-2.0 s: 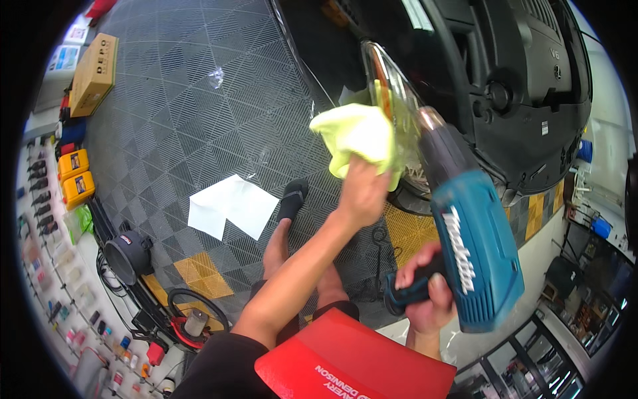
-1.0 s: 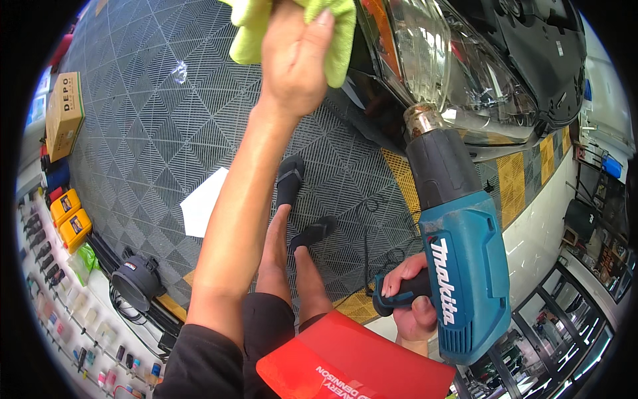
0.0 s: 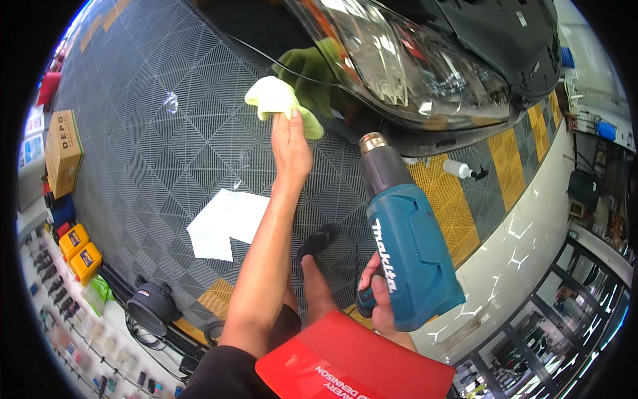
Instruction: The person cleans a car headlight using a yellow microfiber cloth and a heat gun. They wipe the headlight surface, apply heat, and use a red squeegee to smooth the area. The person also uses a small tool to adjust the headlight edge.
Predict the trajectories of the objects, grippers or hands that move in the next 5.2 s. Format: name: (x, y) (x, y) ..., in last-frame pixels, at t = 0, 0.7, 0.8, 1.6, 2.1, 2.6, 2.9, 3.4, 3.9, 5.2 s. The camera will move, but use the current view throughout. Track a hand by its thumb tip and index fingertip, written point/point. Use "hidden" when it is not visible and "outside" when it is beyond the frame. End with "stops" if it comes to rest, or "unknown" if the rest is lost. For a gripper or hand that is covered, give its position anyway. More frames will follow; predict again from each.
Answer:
yellow microfiber cloth: (277, 100) (362, 131) (371, 136) (380, 140) (434, 130) (463, 115) (473, 155) (492, 178) (484, 129) (449, 137)
teal Makita heat gun: (409, 244) (458, 284) (466, 290) (495, 238) (507, 231) (533, 234) (531, 252) (530, 234) (504, 209) (510, 188)
left hand: (294, 110)/(299, 101) (412, 145)/(401, 139) (424, 153)/(413, 145) (411, 163)/(404, 148) (449, 148)/(449, 135) (476, 139)/(472, 129) (478, 189)/(468, 185) (503, 173)/(496, 148) (482, 112)/(498, 101) (457, 109)/(467, 111)
right hand: (372, 280)/(370, 262) (429, 311)/(424, 296) (441, 317)/(436, 298) (478, 266)/(478, 255) (507, 252)/(501, 243) (537, 253)/(523, 248) (530, 265)/(521, 260) (534, 254)/(521, 249) (506, 222)/(492, 210) (507, 212)/(496, 200)

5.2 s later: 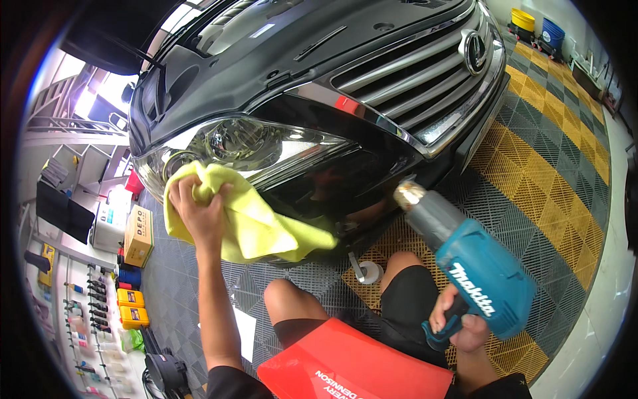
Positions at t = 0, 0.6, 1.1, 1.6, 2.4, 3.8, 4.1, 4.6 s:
yellow microfiber cloth: (242, 219) (319, 186) (246, 225) (268, 209) (295, 209) (257, 217) (287, 205) (290, 229)
teal Makita heat gun: (474, 264) (461, 272) (478, 275) (410, 274) (576, 283) (399, 286) (459, 285) (549, 284)
left hand: (225, 186)/(200, 182) (337, 139)/(293, 124) (227, 186)/(205, 177) (276, 159)/(255, 137) (285, 156)/(253, 150) (258, 161)/(245, 149) (334, 142)/(312, 127) (245, 197)/(228, 202)
right hand: (468, 322)/(444, 302) (445, 323)/(431, 303) (460, 329)/(446, 306) (391, 326)/(389, 299) (557, 306)/(549, 291) (380, 345)/(372, 316) (433, 339)/(421, 310) (525, 321)/(514, 293)

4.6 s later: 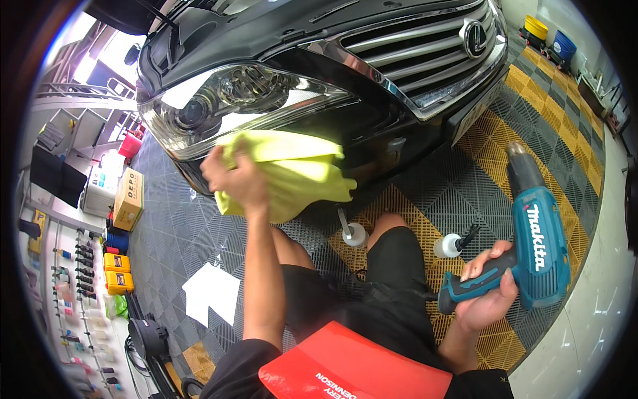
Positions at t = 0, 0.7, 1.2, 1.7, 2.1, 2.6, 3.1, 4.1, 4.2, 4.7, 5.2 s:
yellow microfiber cloth: (287, 172) (273, 158) (297, 151) (230, 201) (224, 181) (229, 174) (274, 149) (227, 189) (232, 188) (226, 189) (245, 174)
teal Makita heat gun: (534, 239) (397, 215) (503, 221) (456, 215) (368, 217) (373, 222) (527, 238) (350, 205) (331, 215) (309, 213) (434, 212)
left hand: (248, 137)/(231, 141) (274, 116)/(262, 92) (349, 103)/(340, 85) (180, 179)/(171, 183) (205, 150)/(187, 148) (243, 133)/(224, 125) (352, 99)/(338, 86) (204, 156)/(194, 149) (205, 155)/(195, 149) (204, 161)/(194, 152) (267, 127)/(254, 117)
right hand: (512, 273)/(499, 247) (383, 269)/(382, 241) (484, 262)/(471, 241) (447, 267)/(434, 243) (356, 277)/(346, 240) (365, 283)/(355, 248) (503, 273)/(490, 251) (342, 264)/(334, 232) (327, 270)/(320, 239) (311, 274)/(305, 255) (421, 270)/(410, 244)

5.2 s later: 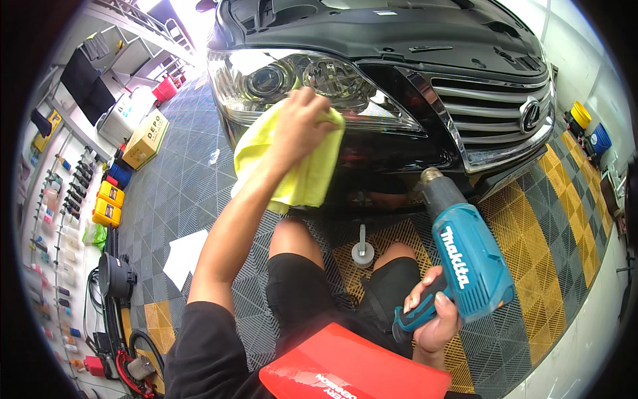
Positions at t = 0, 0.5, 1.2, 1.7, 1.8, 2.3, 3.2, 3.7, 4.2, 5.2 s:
yellow microfiber cloth: (297, 160) (288, 184) (279, 161) (286, 156) (293, 166) (284, 156) (349, 170) (357, 153) (391, 176) (322, 152)
teal Makita heat gun: (465, 251) (474, 265) (419, 241) (545, 299) (545, 296) (521, 281) (510, 281) (458, 243) (529, 274) (461, 243)
left hand: (334, 125)/(327, 111) (269, 139)/(257, 133) (304, 124)/(296, 112) (340, 127)/(333, 118) (309, 128)/(298, 124) (323, 126)/(313, 114) (317, 111)/(307, 114) (366, 102)/(343, 83) (422, 155)/(414, 141) (369, 141)/(379, 120)
right hand: (441, 297)/(435, 273) (447, 309)/(437, 287) (395, 287)/(393, 261) (529, 310)/(525, 298) (528, 308)/(525, 296) (504, 300)/(497, 288) (489, 307)/(482, 291) (429, 281)/(436, 255) (503, 305)/(499, 282) (442, 286)/(442, 256)

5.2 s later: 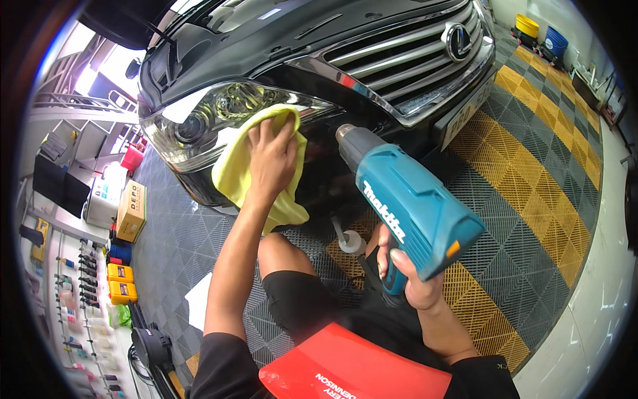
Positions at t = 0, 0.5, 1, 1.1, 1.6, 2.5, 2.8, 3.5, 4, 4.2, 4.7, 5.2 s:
yellow microfiber cloth: (254, 170) (264, 152) (255, 182) (261, 175) (286, 157) (271, 242) (236, 287) (281, 290) (283, 298) (280, 296) (268, 275) (286, 302)
teal Makita heat gun: (411, 204) (446, 204) (528, 230) (523, 228) (505, 215) (514, 244) (480, 276) (463, 261) stops
left hand: (293, 140)/(293, 117) (334, 135)/(331, 112) (286, 163)/(293, 141) (291, 155)/(293, 130) (346, 147)/(343, 121) (214, 246)/(204, 232) (182, 283)/(172, 269) (321, 298)/(318, 294) (308, 293)/(304, 283) (301, 275)/(299, 264) (295, 138)/(280, 134) (275, 284)/(274, 268)
right hand: (398, 258)/(392, 226) (432, 252)/(420, 232) (512, 257)/(505, 243) (506, 254)/(499, 242) (491, 253)/(480, 237) (502, 257)/(516, 247) (472, 286)/(493, 276) (414, 168)/(408, 151) (368, 235)/(364, 232) (354, 256)/(349, 245) (333, 241)/(320, 224) (322, 281)/(320, 277)

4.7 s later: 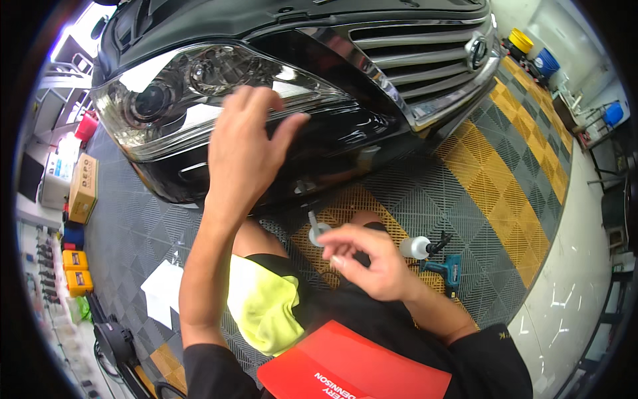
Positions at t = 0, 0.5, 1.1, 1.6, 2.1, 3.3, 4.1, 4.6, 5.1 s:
yellow microfiber cloth: (263, 304) (266, 310) (234, 311) (250, 280) (278, 152) (302, 143) (300, 150) (331, 174) (269, 246)
left hand: (297, 131)/(278, 122) (249, 288)/(246, 269) (166, 280)/(174, 297) (196, 280)/(193, 284) (314, 141)/(292, 126) (359, 151)/(337, 124) (353, 134)/(327, 112) (349, 191)/(345, 186) (211, 254)/(222, 234)
right hand: (337, 262)/(322, 243) (302, 286)/(298, 280) (340, 258)/(334, 255) (347, 252)/(339, 249) (341, 251)/(333, 249) (343, 254)/(335, 250) (344, 254)/(337, 250) (379, 250)/(368, 233) (362, 289)/(341, 259)

